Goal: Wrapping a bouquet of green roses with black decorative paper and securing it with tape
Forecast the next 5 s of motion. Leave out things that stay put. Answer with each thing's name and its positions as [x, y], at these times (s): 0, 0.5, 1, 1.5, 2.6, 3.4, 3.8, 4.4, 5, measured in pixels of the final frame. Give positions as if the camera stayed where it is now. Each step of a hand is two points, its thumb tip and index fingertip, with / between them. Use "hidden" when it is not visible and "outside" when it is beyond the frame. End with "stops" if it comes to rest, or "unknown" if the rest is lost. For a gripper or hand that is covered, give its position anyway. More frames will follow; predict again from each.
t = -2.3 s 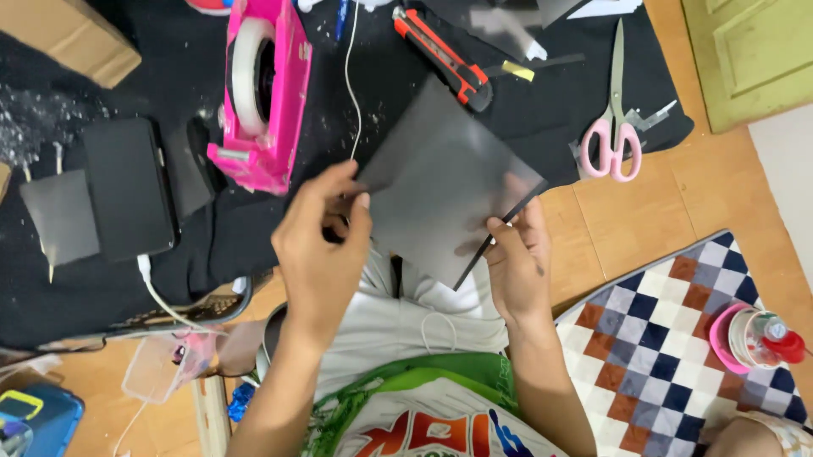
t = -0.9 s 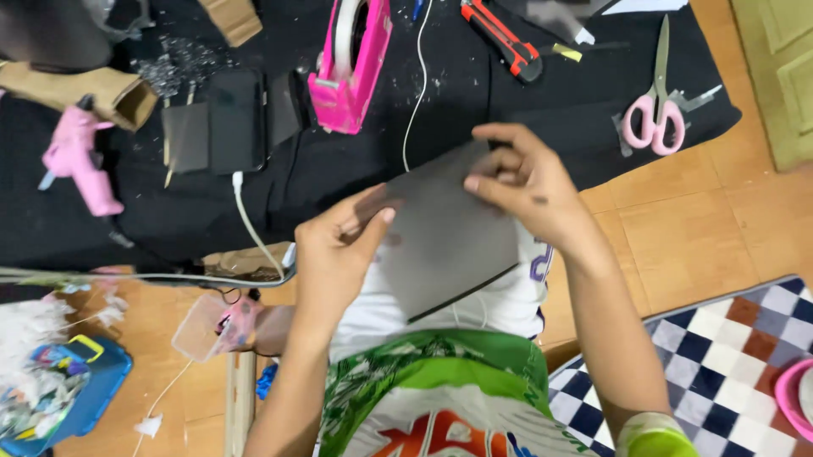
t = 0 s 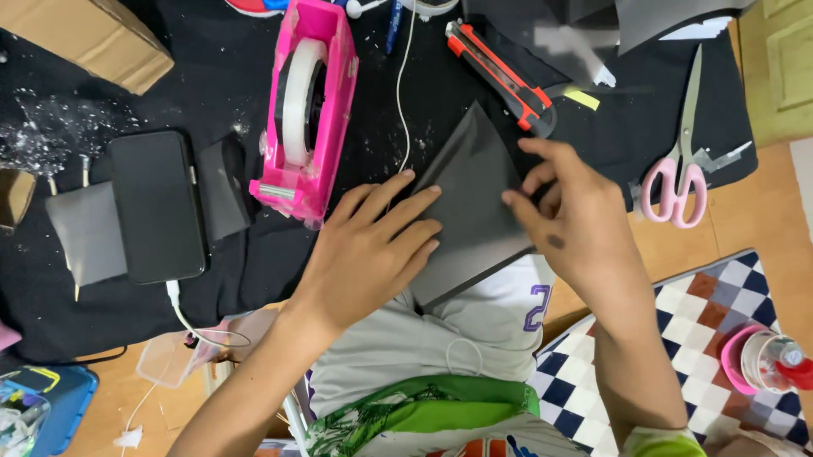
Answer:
black paper sheet: [467, 209] [452, 193] [451, 191] [451, 187] [452, 177] [444, 202] stops
pink tape dispenser: [306, 112] [306, 112] [306, 112] [306, 112] [306, 112] [306, 112] [306, 112] [317, 103] [323, 117]
left hand: [433, 237]/[434, 228] [433, 227]/[433, 214] [437, 224]/[435, 215] [439, 221]/[439, 212] [437, 235]/[447, 220] [276, 232]/[279, 235] [273, 282]/[270, 279] [280, 208]/[276, 225] [263, 215]/[256, 229]
right hand: [508, 199]/[519, 149] [488, 216]/[460, 204] [462, 242]/[459, 213] [454, 246]/[457, 213] [454, 246]/[451, 216] stops

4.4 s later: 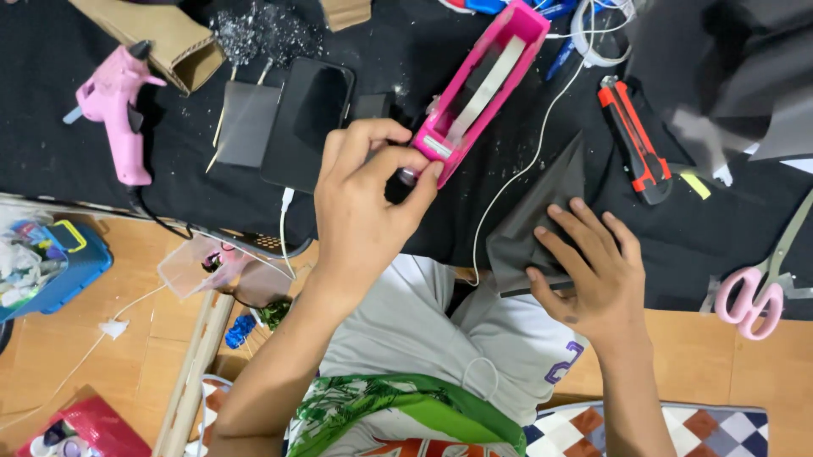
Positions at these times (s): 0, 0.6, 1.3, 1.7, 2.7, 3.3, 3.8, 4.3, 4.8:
pink tape dispenser: [480, 91] [483, 104] [475, 106] stops
piece of clear tape: hidden hidden hidden [453, 205] [387, 239] [447, 36] hidden hidden hidden
left hand: [430, 158]/[422, 170] [411, 159]/[406, 167] [418, 181]/[413, 188] [445, 218]/[443, 218] [378, 231]/[365, 254] [435, 23]/[425, 42] [435, 37]/[428, 35] outside [535, 9]/[531, 6]

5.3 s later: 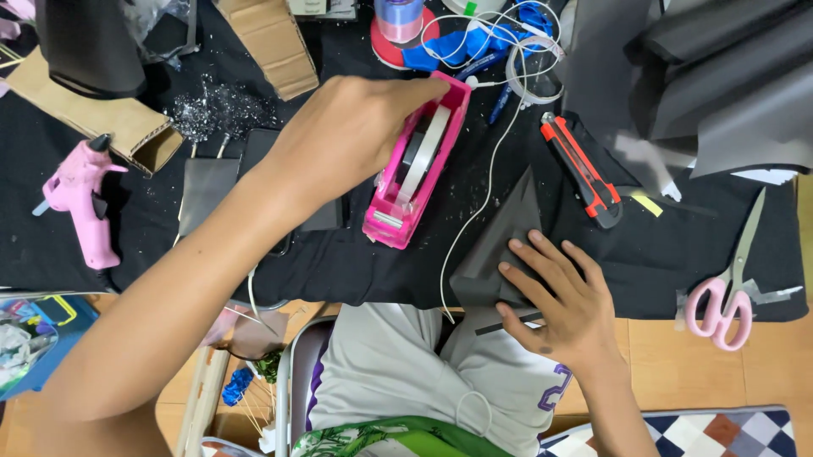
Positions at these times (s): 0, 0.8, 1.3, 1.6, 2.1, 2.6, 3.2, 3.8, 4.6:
black paper sheet: [503, 248] [500, 250] [501, 249] [504, 250] [521, 238] [525, 241] [525, 249] stops
pink tape dispenser: [418, 160] [430, 152] [435, 144] [435, 146] [427, 154] stops
piece of clear tape: hidden [408, 213] [397, 212] [381, 205] [527, 242] [534, 239] [526, 231] hidden hidden
left hand: [392, 111]/[443, 88] [398, 213]/[406, 210] [396, 214]/[393, 219] [375, 202]/[368, 215] [516, 251]/[530, 246] [524, 237]/[530, 198] [519, 228]/[519, 197] [518, 229]/[520, 197] [496, 252]/[507, 233]

